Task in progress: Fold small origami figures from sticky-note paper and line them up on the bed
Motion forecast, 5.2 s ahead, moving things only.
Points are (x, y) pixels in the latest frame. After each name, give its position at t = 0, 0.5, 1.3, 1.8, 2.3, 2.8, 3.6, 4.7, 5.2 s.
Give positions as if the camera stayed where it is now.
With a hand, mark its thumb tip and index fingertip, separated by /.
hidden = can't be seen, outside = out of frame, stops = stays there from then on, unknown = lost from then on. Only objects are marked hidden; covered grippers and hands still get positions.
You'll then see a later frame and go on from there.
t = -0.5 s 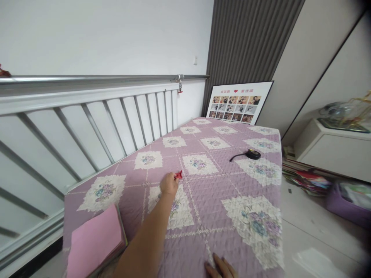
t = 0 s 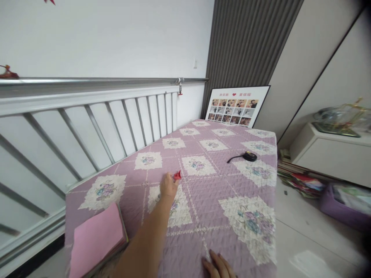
pink sticky-note sheet: (97, 239) (97, 239) (97, 230) (94, 225) (98, 222) (97, 230) outside outside outside
left hand: (177, 180)/(173, 176) outside/(176, 265) (104, 248)/(107, 244) (97, 237)/(102, 242) (105, 234)/(104, 226) (91, 240)/(94, 241) outside outside outside

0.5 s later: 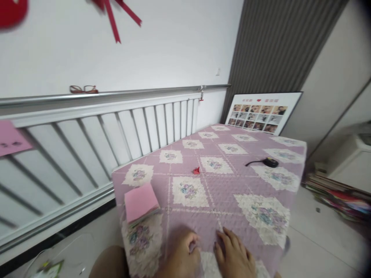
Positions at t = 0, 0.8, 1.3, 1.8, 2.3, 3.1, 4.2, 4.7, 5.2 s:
pink sticky-note sheet: (141, 201) (140, 198) (138, 195) (139, 194) (140, 198) outside outside stops
left hand: (192, 243)/(196, 235) (145, 210)/(146, 210) (140, 203)/(142, 208) (144, 203)/(142, 198) (136, 204)/(138, 205) outside outside outside outside
right hand: (219, 244)/(218, 233) (218, 242)/(218, 232) (219, 242)/(218, 232) (218, 242)/(218, 232) (218, 241)/(218, 232) outside outside/(203, 275) outside/(201, 276) outside

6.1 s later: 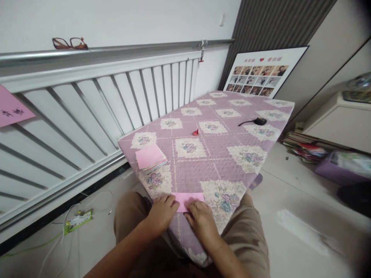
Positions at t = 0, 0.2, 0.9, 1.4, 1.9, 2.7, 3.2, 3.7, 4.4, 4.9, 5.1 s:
pink sticky-note sheet: (185, 201) (185, 201) (186, 200) (186, 201) (191, 205) (188, 210) (191, 211) (189, 212) (188, 205) stops
left hand: (173, 210)/(179, 205) (174, 210)/(178, 205) (177, 210)/(181, 205) (179, 201)/(181, 202) (174, 205)/(184, 198) (180, 221)/(186, 216) (182, 209)/(185, 210) (182, 207)/(184, 206) (181, 214)/(181, 215) (182, 208)/(178, 212) (182, 209)/(178, 211)
right hand: (187, 214)/(185, 207) (187, 212)/(187, 208) (188, 210)/(188, 208) (190, 207)/(190, 209) (195, 203)/(193, 207) (199, 214)/(190, 209) (197, 209)/(193, 208) (200, 215)/(195, 207) (196, 214)/(197, 214) (195, 206)/(200, 213) (194, 205)/(200, 213)

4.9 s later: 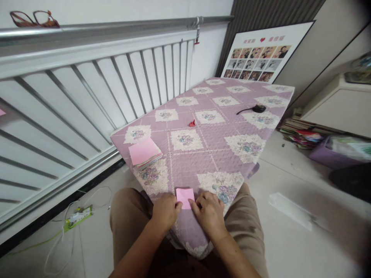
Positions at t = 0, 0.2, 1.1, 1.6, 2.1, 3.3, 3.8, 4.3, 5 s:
pink sticky-note sheet: (185, 198) (186, 198) (184, 199) (185, 198) (185, 198) (191, 197) (184, 207) (183, 205) (187, 205)
left hand: (180, 202)/(175, 206) (179, 203)/(175, 205) (180, 209)/(184, 193) (179, 212)/(181, 192) (178, 226)/(180, 205) (180, 204)/(180, 199) (180, 201)/(181, 202) (181, 201)/(183, 199) (184, 203)/(184, 198)
right hand: (192, 199)/(198, 206) (192, 198)/(197, 206) (183, 219)/(184, 194) (187, 226)/(186, 202) (193, 222)/(190, 202) (195, 201)/(197, 206) (201, 206)/(199, 193) (201, 220)/(189, 207) (200, 207)/(194, 205)

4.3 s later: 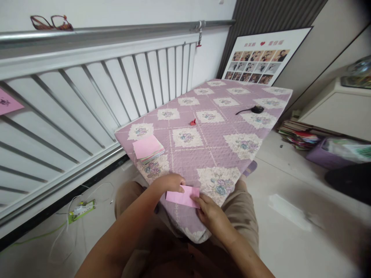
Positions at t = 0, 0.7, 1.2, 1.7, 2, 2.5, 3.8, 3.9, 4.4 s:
pink sticky-note sheet: (183, 196) (188, 196) (182, 191) (182, 191) (182, 191) (183, 190) (179, 191) stops
left hand: (182, 192)/(183, 191) (184, 194)/(185, 190) (183, 199)/(180, 203) (181, 200)/(181, 200) (183, 201)/(186, 197) (187, 216)/(188, 199) (170, 199)/(173, 195) (171, 198)/(173, 195) (173, 195)/(173, 195)
right hand: (200, 209)/(189, 197) (200, 198)/(194, 196) (194, 191)/(197, 193) (192, 189)/(198, 193) (193, 188)/(198, 193) (197, 186)/(197, 180) (181, 201)/(180, 197) (181, 200)/(180, 197) (179, 200)/(181, 200)

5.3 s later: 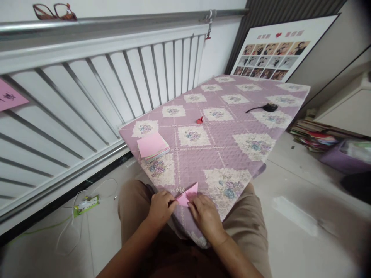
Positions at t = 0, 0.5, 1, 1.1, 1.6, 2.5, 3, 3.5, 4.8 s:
pink sticky-note sheet: (187, 196) (187, 196) (187, 197) (188, 196) (197, 196) (188, 199) (191, 202) (190, 194) (194, 195)
left hand: (176, 201)/(174, 204) (177, 199)/(172, 202) (176, 202)/(178, 205) (177, 202)/(179, 202) (191, 196)/(192, 190) (186, 193)/(191, 192) (192, 192)/(196, 191) (189, 207)/(189, 208) (187, 204)/(194, 200)
right hand: (190, 203)/(190, 203) (191, 200)/(190, 203) (190, 207)/(191, 207) (193, 206)/(191, 207) (200, 200)/(197, 198) (202, 209)/(193, 201) (198, 210)/(192, 205) (202, 202)/(199, 201) (208, 193)/(207, 190)

